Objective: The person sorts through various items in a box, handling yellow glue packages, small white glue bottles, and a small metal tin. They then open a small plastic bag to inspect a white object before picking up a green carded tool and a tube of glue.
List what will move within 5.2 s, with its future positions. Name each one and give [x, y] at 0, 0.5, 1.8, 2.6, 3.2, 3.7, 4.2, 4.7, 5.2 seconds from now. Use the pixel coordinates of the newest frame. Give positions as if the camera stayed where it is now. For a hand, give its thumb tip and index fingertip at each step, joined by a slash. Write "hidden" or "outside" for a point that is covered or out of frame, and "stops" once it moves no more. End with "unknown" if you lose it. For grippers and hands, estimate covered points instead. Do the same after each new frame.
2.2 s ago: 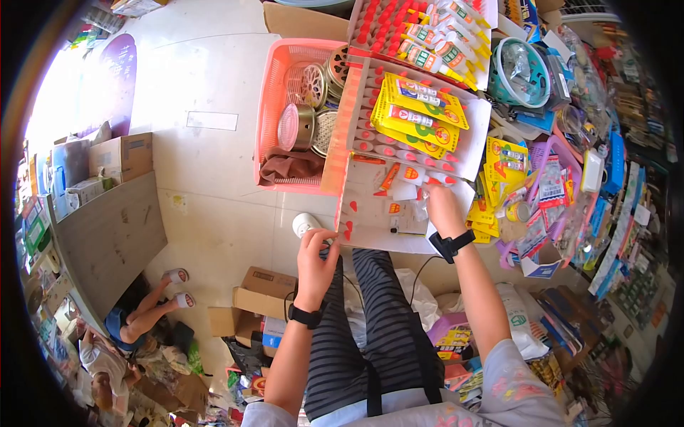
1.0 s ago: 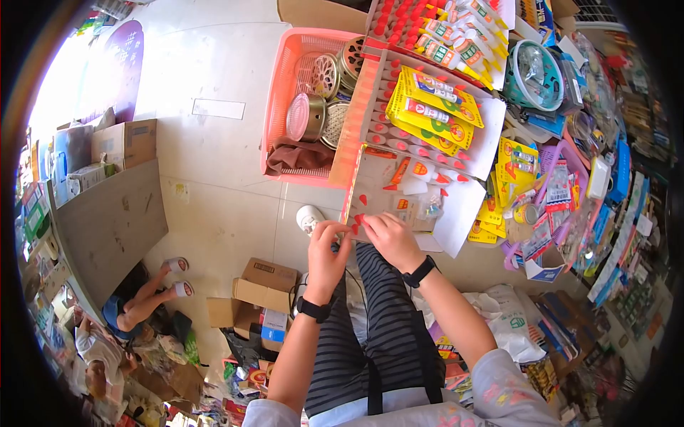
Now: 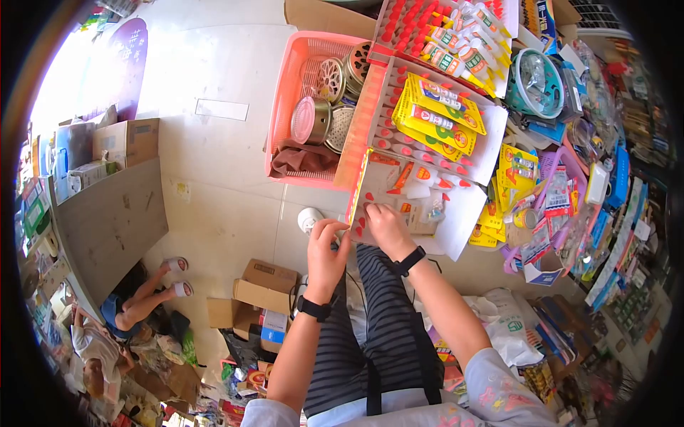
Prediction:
small white glue bottle with red cap: [417, 190] [417, 190] [374, 194] hidden hidden hidden hidden hidden hidden
small white glue bottle with red cap: [427, 176] [427, 176] [427, 176] [427, 176] [426, 176] [425, 176] [376, 186] stops
small orange glue tube: [385, 159] [385, 159] [385, 159] [382, 159] [409, 213] stops
left hand: [347, 232]/[347, 227] [348, 236]/[348, 229] [372, 210]/[369, 193] [374, 198]/[375, 189] [374, 197]/[373, 189] [374, 196]/[372, 189] [374, 196]/[371, 188] [378, 187]/[376, 180] [376, 187]/[375, 180]
right hand: [372, 217]/[371, 213] [379, 226]/[379, 221] [376, 198]/[375, 188] [391, 172]/[388, 167] [438, 189]/[439, 182] [424, 190]/[422, 182] [385, 189]/[380, 183] [397, 188]/[392, 180] [461, 188]/[463, 183]

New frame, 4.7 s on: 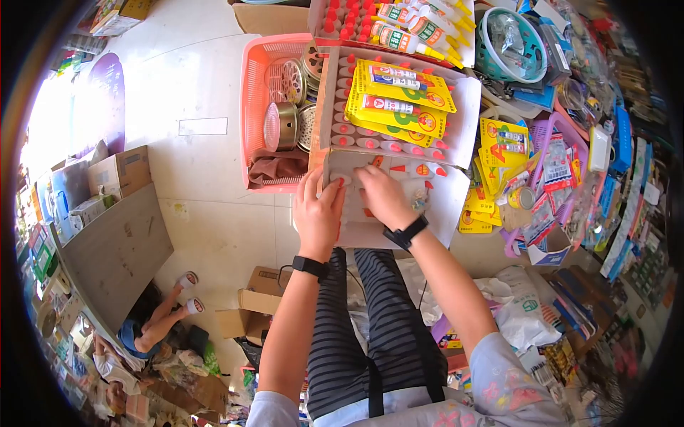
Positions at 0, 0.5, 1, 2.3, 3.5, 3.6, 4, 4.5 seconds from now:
small white glue bottle with red cap: [429, 170] [431, 170] [349, 173] [340, 171] stops
small white glue bottle with red cap: [408, 169] [408, 169] [408, 169] [386, 166] [341, 158] stops
small orange glue tube: [369, 212] [369, 212] [369, 212] [369, 212] [369, 212] [369, 212] [384, 198] [405, 171]
green carded blister pack: [401, 212] [401, 212] [401, 212] [401, 212] hidden hidden hidden [406, 175]
left hand: [341, 189]/[337, 182] [339, 189]/[337, 182] [340, 190]/[336, 182] [338, 188]/[335, 176] [315, 228]/[312, 217] [316, 233]/[313, 221] [328, 243]/[326, 232] [388, 237]/[382, 224]
right hand: [366, 186]/[360, 177] [438, 176]/[439, 170] [361, 189]/[357, 181] [394, 178]/[401, 174] [380, 201]/[373, 188] [386, 212]/[381, 206] [399, 194]/[397, 194] [423, 185]/[422, 174]

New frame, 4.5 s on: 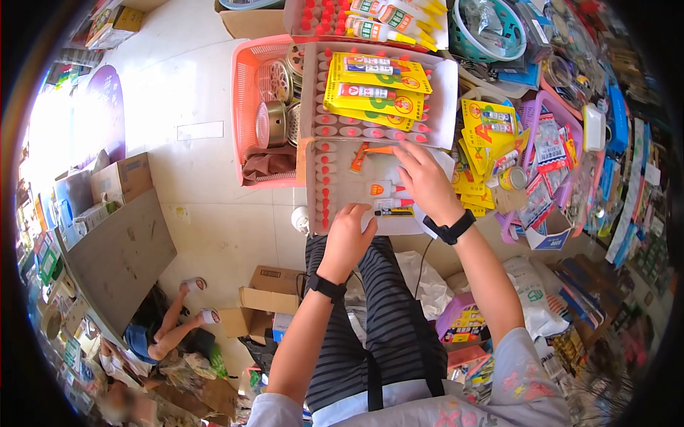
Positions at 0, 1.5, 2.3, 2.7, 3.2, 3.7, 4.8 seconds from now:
small white glue bottle with red cap: [383, 189] [346, 212] [343, 221] stops
small white glue bottle with pointed nozzle: hidden [399, 171] [400, 172] [395, 174] [377, 210] [339, 215] [340, 226]
left hand: [373, 221]/[368, 209] [320, 242]/[317, 232] [352, 241]/[347, 229] [364, 236]/[359, 225] [372, 229]/[366, 198] [353, 219]/[338, 205] [352, 233]/[337, 218]
right hand: [403, 166]/[401, 155] [357, 224]/[357, 222] [405, 185]/[403, 177] [395, 180]/[394, 174] [376, 222]/[373, 198] [413, 196]/[412, 176] [406, 175]/[406, 177]

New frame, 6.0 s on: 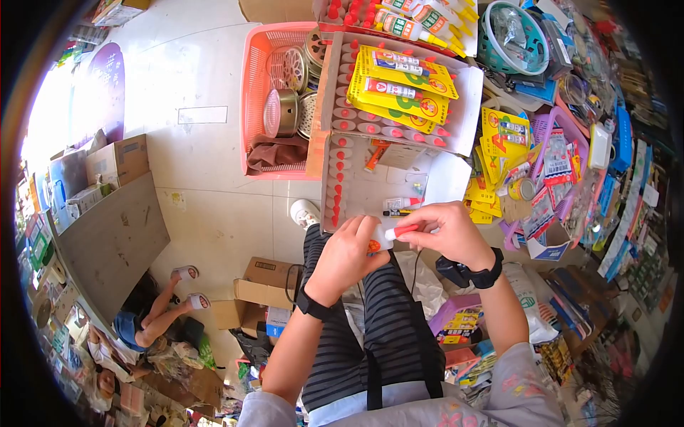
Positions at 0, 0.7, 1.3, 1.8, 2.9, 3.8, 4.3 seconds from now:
small white glue bottle with pointed nozzle: [376, 240] [377, 250] [369, 202] [358, 210] stops
small red bottle cap: [406, 230] [400, 246] [374, 225] [356, 211] [356, 211] [356, 211] hidden
small white glue bottle with red cap: [400, 203] [400, 203] [400, 203] [400, 203] [360, 197] stops
green carded blister pack: [400, 157] [400, 157] [400, 157] [400, 157] [400, 157] [400, 157] [406, 172]
left hand: [382, 251]/[376, 224] [372, 263]/[370, 240] [330, 243]/[320, 221] [353, 239]/[349, 223] [349, 230]/[346, 219] [348, 229]/[345, 219] [353, 230]/[351, 219]
right hand: [406, 235]/[401, 227] [395, 255]/[391, 247] [374, 208]/[371, 204] [402, 203]/[396, 198] [370, 205]/[363, 195] [408, 173]/[426, 160] [415, 179]/[421, 180]

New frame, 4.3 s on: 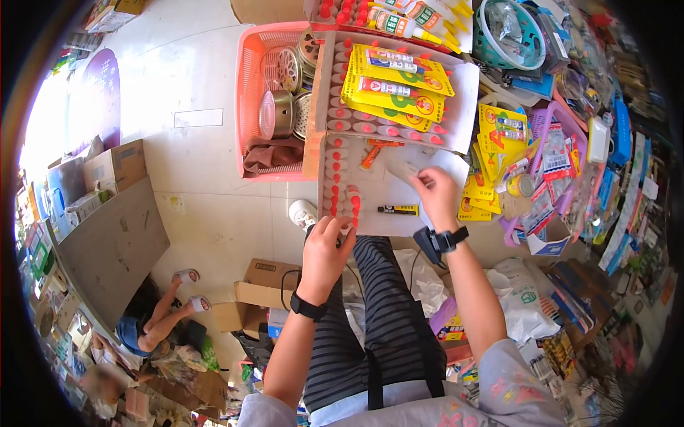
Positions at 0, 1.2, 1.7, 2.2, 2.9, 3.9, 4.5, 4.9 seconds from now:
small orange glue tube: [371, 156] [371, 156] [371, 156] [380, 158] [406, 167] [382, 166] stops
small orange glue tube: [385, 144] [385, 144] [391, 149] [384, 156] [410, 166] [392, 156] stops
green carded blister pack: [403, 171] [350, 228] [319, 231] stops
left hand: [351, 231]/[348, 220] [348, 245]/[340, 236] [315, 247]/[309, 240] stops
right hand: [412, 178]/[419, 179] [374, 217]/[370, 220] [391, 162]/[393, 157] [367, 164]/[380, 161] [399, 175]/[406, 171] [425, 174]/[424, 165] [422, 172]/[420, 171] [403, 182]/[407, 168]

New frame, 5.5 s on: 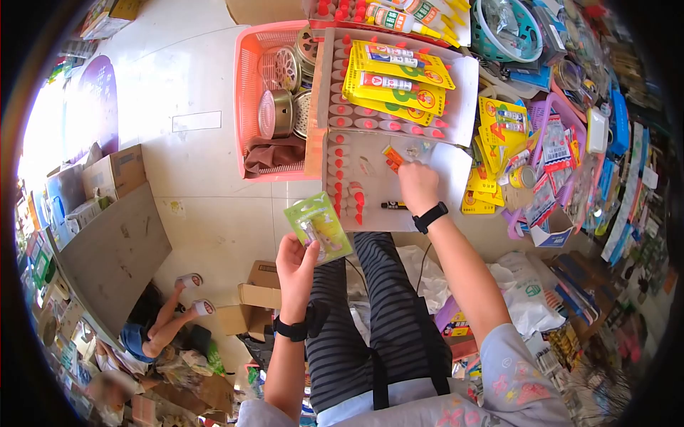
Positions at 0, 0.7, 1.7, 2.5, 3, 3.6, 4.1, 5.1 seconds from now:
green carded blister pack: [318, 228] [316, 226] [366, 182] [374, 167] [374, 167] hidden hidden hidden
tiny yellow and white glue tube: [367, 165] hidden [429, 186] [423, 225] [368, 348] outside hidden hidden
left hand: [312, 242]/[311, 236] [309, 239]/[307, 233] [367, 199]/[350, 186] [416, 221]/[417, 221] [357, 342]/[353, 324] outside outside outside
right hand: [403, 171]/[404, 170] [373, 162]/[374, 158] [431, 193]/[433, 187] [429, 222]/[429, 218] [379, 371]/[365, 347] outside outside outside

